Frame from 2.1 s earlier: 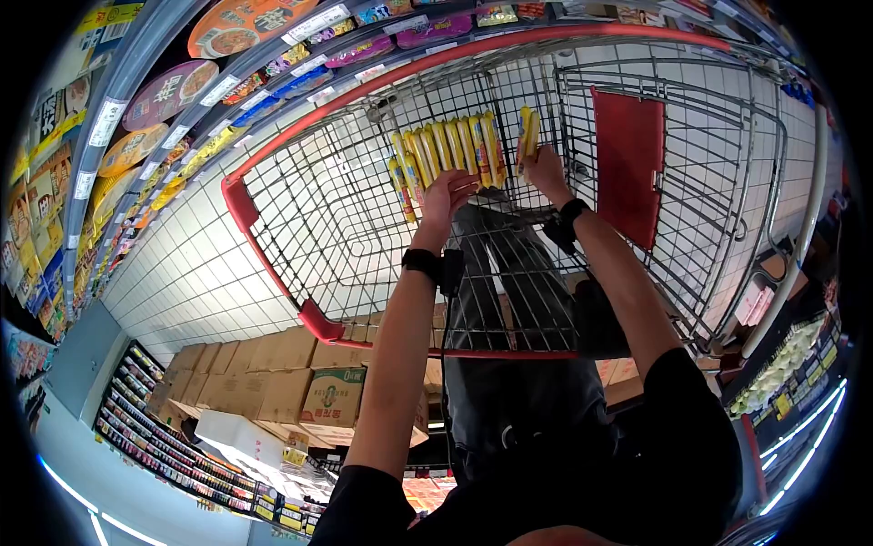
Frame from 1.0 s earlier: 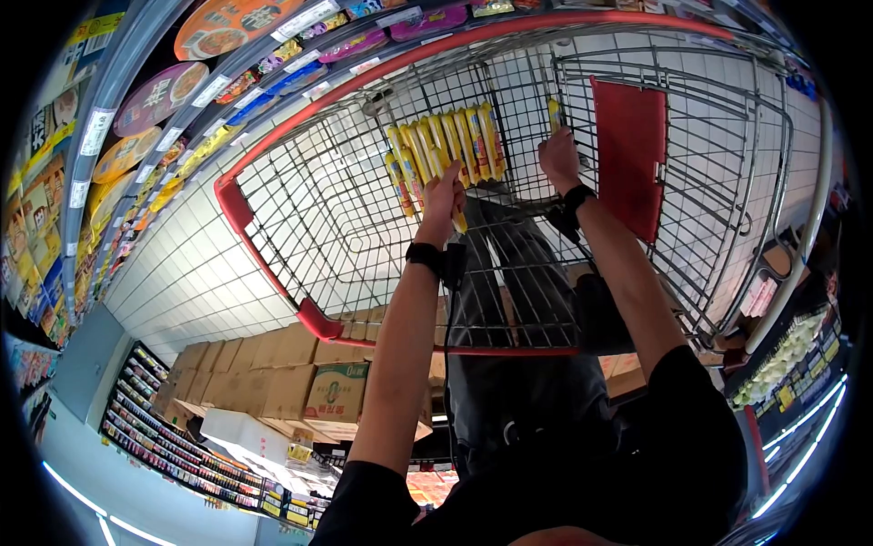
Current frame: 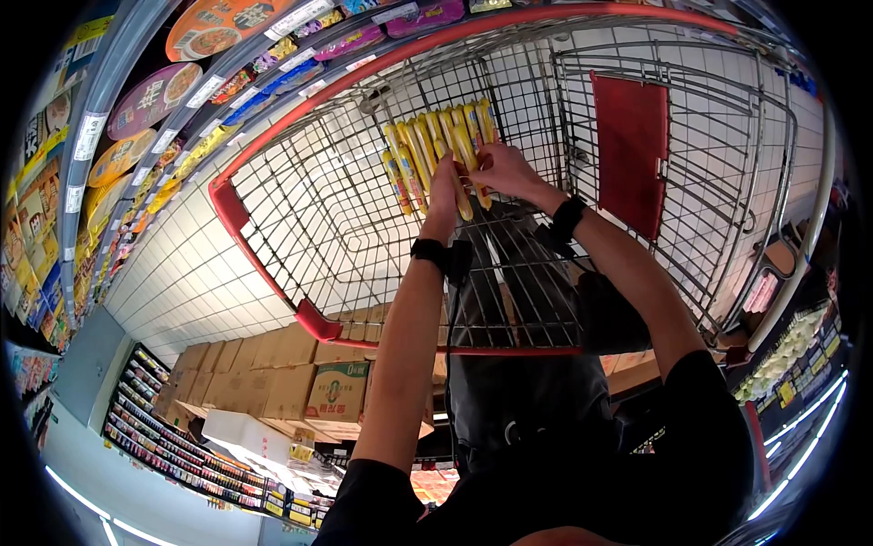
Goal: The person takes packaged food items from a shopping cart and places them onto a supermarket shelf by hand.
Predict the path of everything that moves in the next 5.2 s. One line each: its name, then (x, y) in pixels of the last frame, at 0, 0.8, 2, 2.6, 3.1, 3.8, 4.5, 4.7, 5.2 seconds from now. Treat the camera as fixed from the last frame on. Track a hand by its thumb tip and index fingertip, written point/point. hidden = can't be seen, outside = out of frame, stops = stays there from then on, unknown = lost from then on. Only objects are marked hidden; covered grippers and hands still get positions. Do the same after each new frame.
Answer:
bunch of yellow sausage sticks: (454, 183) (444, 187) (441, 188) (431, 191) (427, 186) (428, 187) (425, 186) (425, 187) (431, 183)
left hand: (453, 148)/(465, 162) (451, 157)/(461, 166) (450, 170)/(452, 163) (432, 174)/(446, 163) (431, 175)/(446, 158) (437, 172)/(440, 162) stops
right hand: (472, 174)/(479, 165) (486, 148)/(501, 147) (461, 180)/(465, 175) (476, 139)/(487, 142) (465, 154)/(477, 151) (450, 170)/(459, 170) (464, 144)/(475, 142) (456, 159)/(467, 154) (447, 182)/(454, 173)

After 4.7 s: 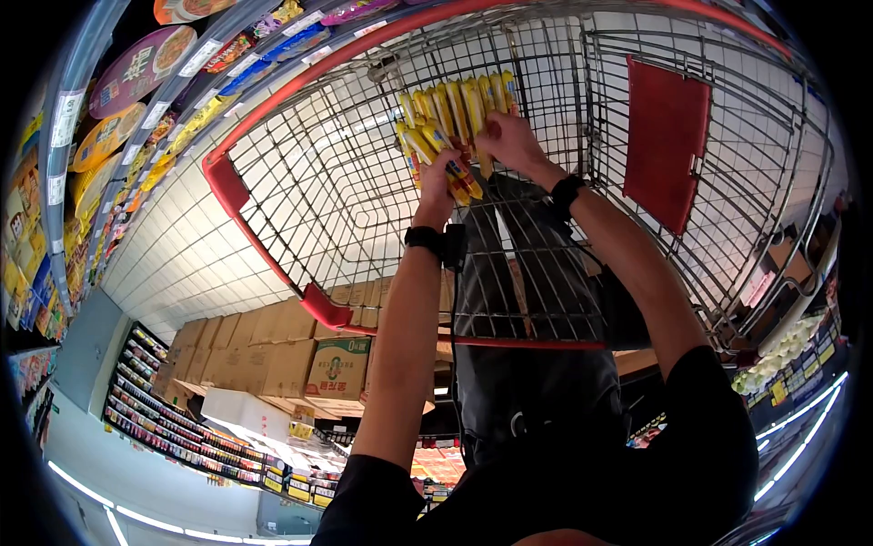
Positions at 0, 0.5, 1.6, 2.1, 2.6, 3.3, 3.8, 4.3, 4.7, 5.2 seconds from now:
bunch of yellow sausage sticks: (445, 162) (452, 158) (448, 159) (455, 158) (459, 159) (460, 161) (465, 155) (473, 147) (487, 151) (559, 304)
left hand: (457, 148)/(458, 139) (464, 146)/(463, 138) (459, 146)/(457, 135) (457, 136)/(464, 128) (473, 145)/(467, 133) (469, 143)/(469, 134) (475, 139)/(475, 130) (485, 136)/(490, 130) (511, 139)/(516, 129) (617, 295)/(616, 261)
right hand: (479, 134)/(490, 129) (470, 158)/(477, 149) (473, 136)/(486, 130) (464, 160)/(477, 145) (512, 111)/(519, 113) (507, 114)/(521, 111) (489, 149)/(498, 134) (487, 155)/(498, 135) (501, 176)/(516, 105) (575, 323)/(630, 215)

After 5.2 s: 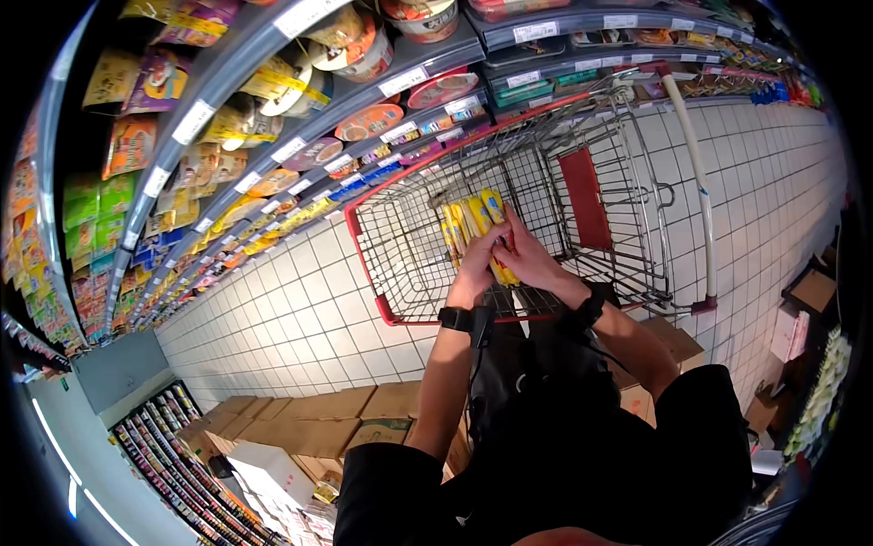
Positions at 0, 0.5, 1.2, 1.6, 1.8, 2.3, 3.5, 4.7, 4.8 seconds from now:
bunch of yellow sausage sticks: (488, 236) (510, 304) (607, 435) (725, 403) (759, 394) (806, 357) hidden hidden hidden
left hand: (503, 220)/(509, 217) (526, 281)/(532, 272) (625, 410)/(628, 391) (729, 383)/(725, 370) (760, 378)/(755, 365) (805, 346)/(796, 336) unknown
right hand: (497, 244)/(511, 201) (516, 322)/(541, 266) (598, 454)/(645, 411) (710, 427)/(742, 390) (745, 417)/(771, 384) (796, 379)/(814, 352) unknown

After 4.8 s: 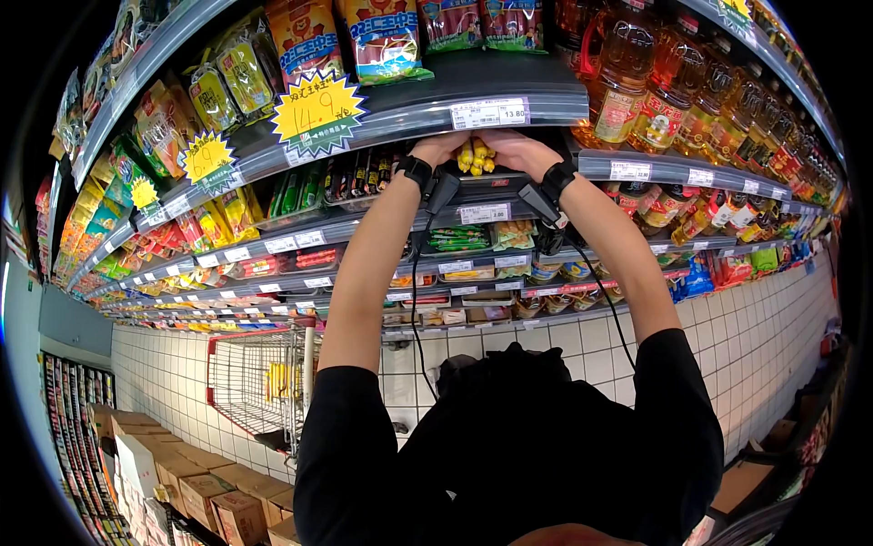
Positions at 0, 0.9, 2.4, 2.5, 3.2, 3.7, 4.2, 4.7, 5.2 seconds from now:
bunch of yellow sausage sticks: (475, 152) (480, 169) (488, 169) (490, 170) (495, 165) (489, 164) (489, 164) (489, 164) hidden
left hand: (478, 117)/(484, 121) (482, 137)/(481, 144) (489, 156)/(484, 146) (491, 159)/(485, 148) (508, 163)/(489, 160) (473, 191)/(469, 169) (396, 304)/(400, 288) (327, 425)/(330, 409) outside/(303, 539)
right hand: (466, 124)/(460, 132) (473, 152)/(464, 157) (507, 155)/(511, 161) (509, 158)/(513, 163) (513, 156)/(512, 151) (527, 183)/(524, 162) (470, 266)/(458, 262) (399, 361)/(386, 355) (294, 499)/(285, 491)

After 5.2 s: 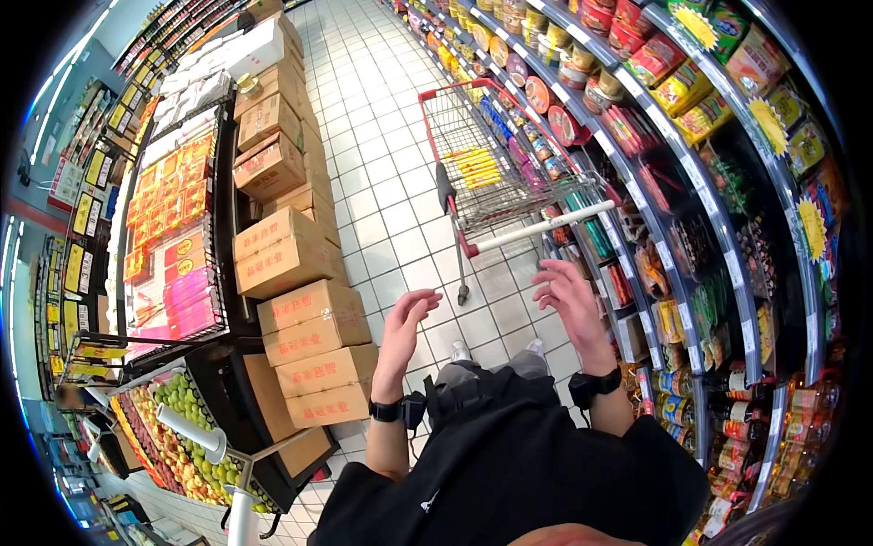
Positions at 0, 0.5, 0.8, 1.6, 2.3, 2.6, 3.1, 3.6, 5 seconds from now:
left hand: (423, 298)/(435, 291) (353, 275)/(366, 268) (353, 198)/(367, 197) (358, 88)/(370, 92) (387, 53)/(398, 64) (430, 47)/(439, 57) (478, 110)/(477, 116) (468, 141)/(464, 143) (473, 160)/(473, 158)
right hand: (557, 280)/(546, 261) (491, 220)/(488, 199) (469, 158)/(472, 146) (455, 84)/(457, 81) (468, 76)/(473, 75) (494, 92)/(497, 92) (512, 128)/(508, 127) (490, 165)/(486, 165) (474, 167)/(478, 174)

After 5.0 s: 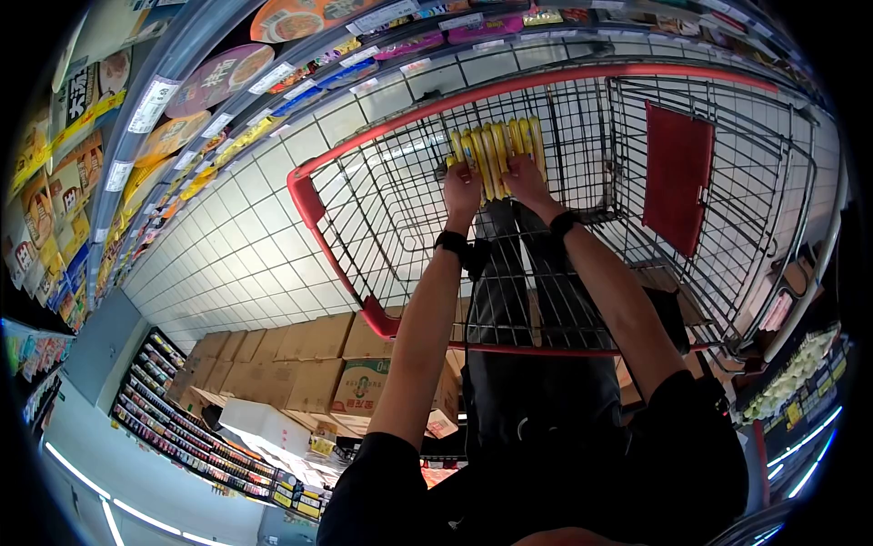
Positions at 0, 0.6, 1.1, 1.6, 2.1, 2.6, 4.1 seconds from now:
bunch of yellow sausage sticks: (460, 164) (460, 170) (455, 177) (465, 178) (453, 189) (455, 191) (450, 199)
left hand: (478, 167)/(465, 161) (469, 158)/(467, 164) (470, 158)/(466, 174) (473, 153)/(476, 164) (460, 169)/(466, 166) (460, 171)/(467, 169) (454, 190)/(463, 176)
right hand: (502, 172)/(510, 159) (502, 166)/(510, 156) (501, 159)/(513, 155) (488, 180)/(498, 174) (487, 172)/(495, 167) (491, 168)/(504, 169) (479, 173)/(490, 169)

